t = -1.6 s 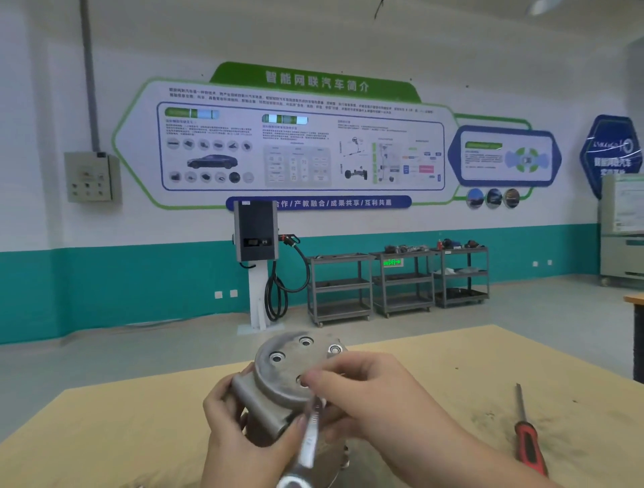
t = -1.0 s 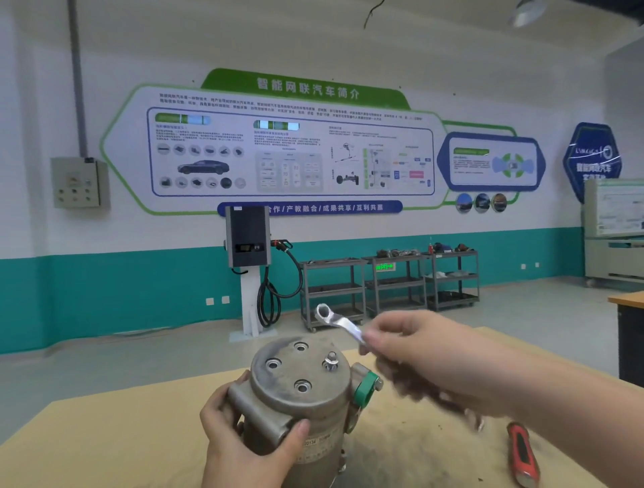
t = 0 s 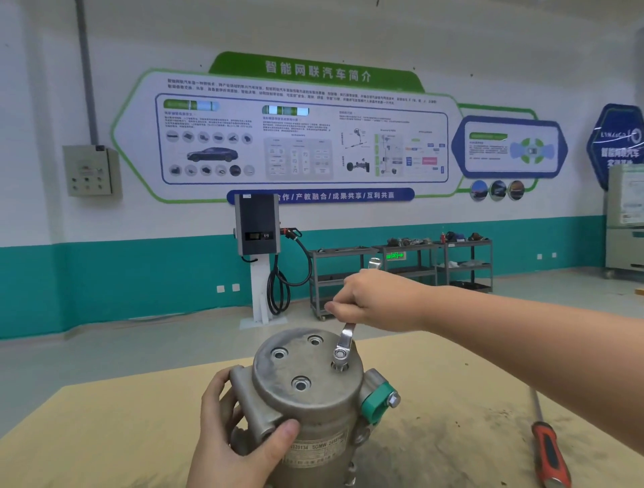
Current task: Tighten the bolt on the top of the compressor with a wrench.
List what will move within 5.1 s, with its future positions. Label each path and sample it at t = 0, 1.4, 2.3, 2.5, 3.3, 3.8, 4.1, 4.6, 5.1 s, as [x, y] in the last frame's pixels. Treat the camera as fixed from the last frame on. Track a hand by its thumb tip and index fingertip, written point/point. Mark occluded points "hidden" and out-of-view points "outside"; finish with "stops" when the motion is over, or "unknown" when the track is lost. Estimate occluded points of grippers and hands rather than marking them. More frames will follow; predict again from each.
silver offset ring wrench: [358, 307] [257, 346] [333, 306] [371, 313] [300, 312] [431, 366] [274, 386] [360, 311] [365, 425]
gray metal compressor with green cap: [308, 418] [307, 436] [307, 432] [313, 430] [309, 430] [312, 432] [313, 447] [315, 423] [312, 427]
steel flange bolt: [340, 363] [342, 373] [339, 363] [345, 362] [342, 360] [351, 375] [348, 367] [345, 358] [374, 373]
left hand: [293, 456]/[248, 370] [316, 444]/[242, 378] [316, 442]/[238, 385] [321, 440]/[243, 382] [323, 442]/[245, 386] [329, 437]/[247, 379] [318, 445]/[248, 382] [330, 442]/[248, 380] [323, 437]/[242, 381]
right hand: [323, 296]/[355, 316] [219, 365]/[243, 352] [315, 290]/[318, 293] [364, 291]/[359, 299] [285, 311]/[291, 316] [418, 363]/[417, 353] [266, 390]/[259, 382] [352, 308]/[351, 305] [342, 422]/[345, 408]

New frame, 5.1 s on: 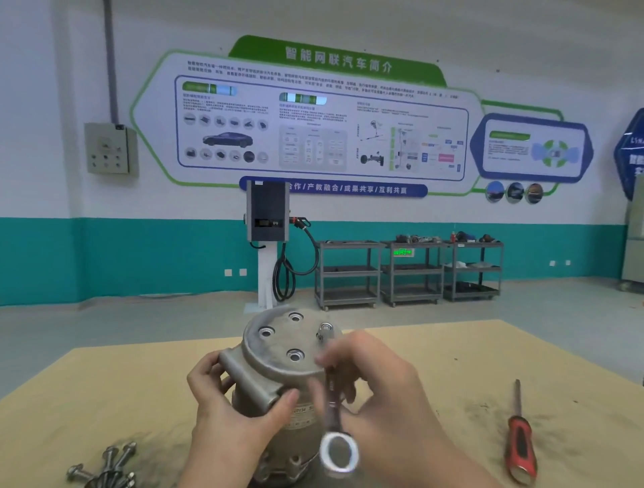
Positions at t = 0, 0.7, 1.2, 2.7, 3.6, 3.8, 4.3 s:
silver offset ring wrench: [333, 392] [365, 303] [270, 369] [368, 304] [325, 292] [381, 315] [246, 328]
steel flange bolt: [325, 333] [335, 332] hidden [338, 332] [332, 335] [333, 332] hidden
left hand: [298, 403]/[230, 349] [312, 399]/[240, 350] [299, 402]/[222, 342] [313, 394]/[245, 344] [306, 402]/[231, 358] [312, 393]/[234, 352] [303, 390]/[231, 350]
right hand: [314, 389]/[316, 375] [373, 279]/[365, 285] [252, 371]/[259, 360] [373, 282]/[367, 285] [306, 275]/[309, 281] [377, 305]/[367, 304] [242, 332]/[246, 328]

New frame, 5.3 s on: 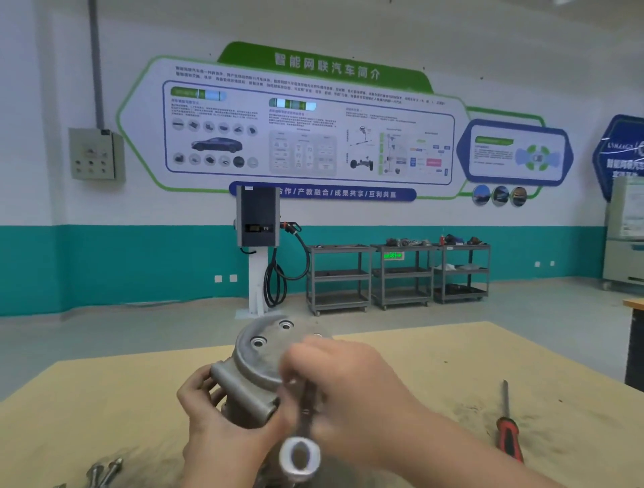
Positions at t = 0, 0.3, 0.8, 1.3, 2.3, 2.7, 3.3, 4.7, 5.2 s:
silver offset ring wrench: [307, 400] [251, 312] [298, 303] [315, 254] [379, 383] [387, 382] [387, 385] [390, 311] [359, 395]
gray metal compressor with green cap: [274, 402] [282, 403] [284, 406] [279, 405] [312, 391] [321, 388] [326, 389] [337, 383] [321, 385]
steel flange bolt: hidden [315, 338] [315, 343] [345, 331] stops
steel flange bolt: hidden hidden hidden hidden hidden hidden [314, 349] [343, 349] [361, 329]
left hand: [297, 408]/[215, 371] [286, 412]/[215, 367] [300, 401]/[220, 367] [287, 410]/[222, 360] [256, 421]/[265, 394] [96, 460]/[124, 460] [314, 338]/[322, 326] [375, 388]/[318, 302] [339, 380]/[301, 295]
right hand: [282, 397]/[290, 388] [245, 310]/[252, 310] [290, 303]/[293, 303] [301, 246]/[303, 257] [366, 366]/[355, 378] [373, 365]/[351, 369] [359, 371]/[351, 369] [384, 307]/[394, 293] [317, 356]/[337, 374]

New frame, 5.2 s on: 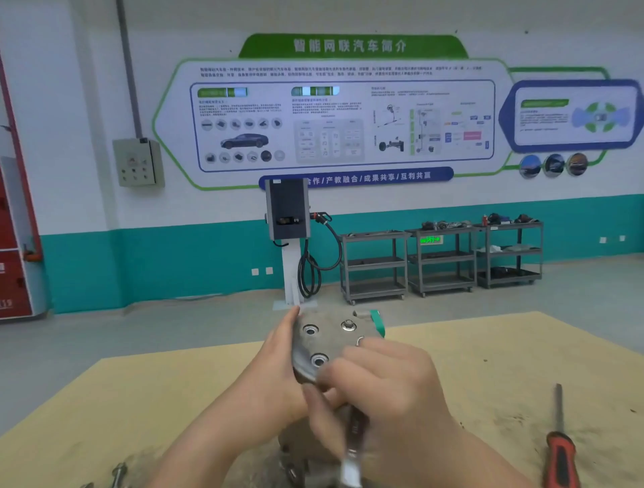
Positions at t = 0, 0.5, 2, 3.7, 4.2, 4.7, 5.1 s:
silver offset ring wrench: [356, 423] [269, 342] [389, 315] [277, 322] [433, 404] [293, 317] [429, 341]
gray metal compressor with green cap: [324, 400] [325, 407] [323, 406] [315, 411] [324, 406] [317, 411] [325, 404]
steel flange bolt: [361, 342] [354, 357] [353, 356] [338, 358] [341, 365] [347, 359] [358, 357]
left hand: [340, 399]/[306, 297] [338, 403]/[325, 352] [354, 447]/[252, 388] [369, 457]/[243, 401] [369, 459]/[254, 396] [362, 451]/[236, 418] [371, 452]/[245, 396]
right hand: [306, 377]/[333, 395] [255, 355]/[270, 347] [373, 311]/[369, 311] [258, 322]/[263, 325] [412, 374]/[426, 381] [267, 313]/[268, 315] [410, 329]/[406, 319]

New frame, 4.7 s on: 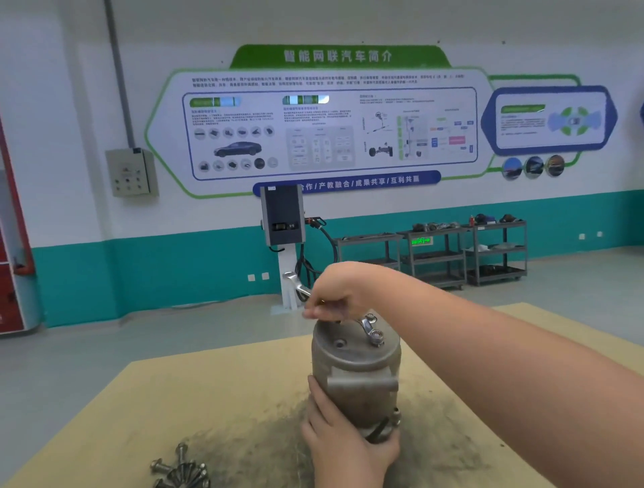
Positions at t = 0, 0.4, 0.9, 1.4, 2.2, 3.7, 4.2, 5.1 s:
silver offset ring wrench: [330, 309] [441, 322] hidden hidden [362, 300] [383, 394] [392, 301] [459, 327]
left hand: [391, 413]/[295, 388] [400, 412]/[297, 373] unknown
right hand: [308, 306]/[310, 308] [426, 313]/[422, 306] unknown

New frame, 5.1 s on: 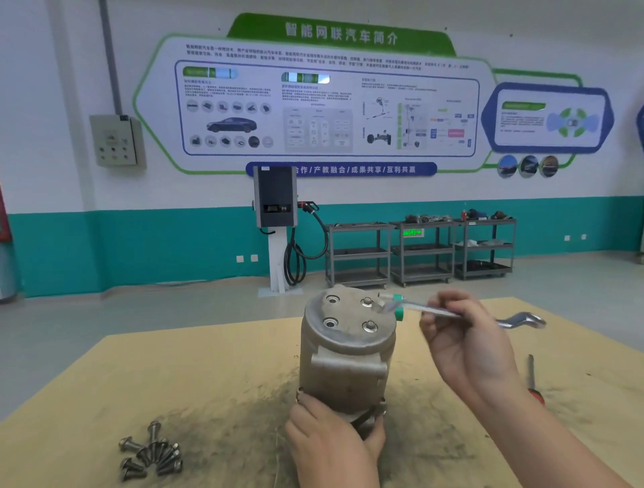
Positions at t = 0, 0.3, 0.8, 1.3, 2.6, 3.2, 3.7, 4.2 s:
silver offset ring wrench: [458, 315] [464, 365] [392, 369] [374, 374] [400, 371] [456, 364] [442, 317] [411, 285]
gray metal compressor with green cap: [346, 360] [340, 361] [331, 364] [333, 363] [355, 361] [366, 362] [359, 360] [358, 358]
steel flange bolt: hidden hidden hidden [162, 423] [389, 314] [389, 314] [389, 314] [379, 318]
left hand: [414, 483]/[324, 432] [407, 405]/[273, 353] [235, 345]/[244, 333] [154, 414]/[156, 415] [319, 287]/[335, 283] [398, 325]/[355, 295] [395, 340]/[350, 282] [394, 352]/[357, 283]
right hand: [440, 303]/[441, 295] [462, 308]/[438, 306] [360, 387]/[372, 318] [340, 377]/[340, 340] [363, 384]/[364, 343] [474, 327]/[457, 351] [447, 302]/[445, 305] [409, 263]/[413, 266]

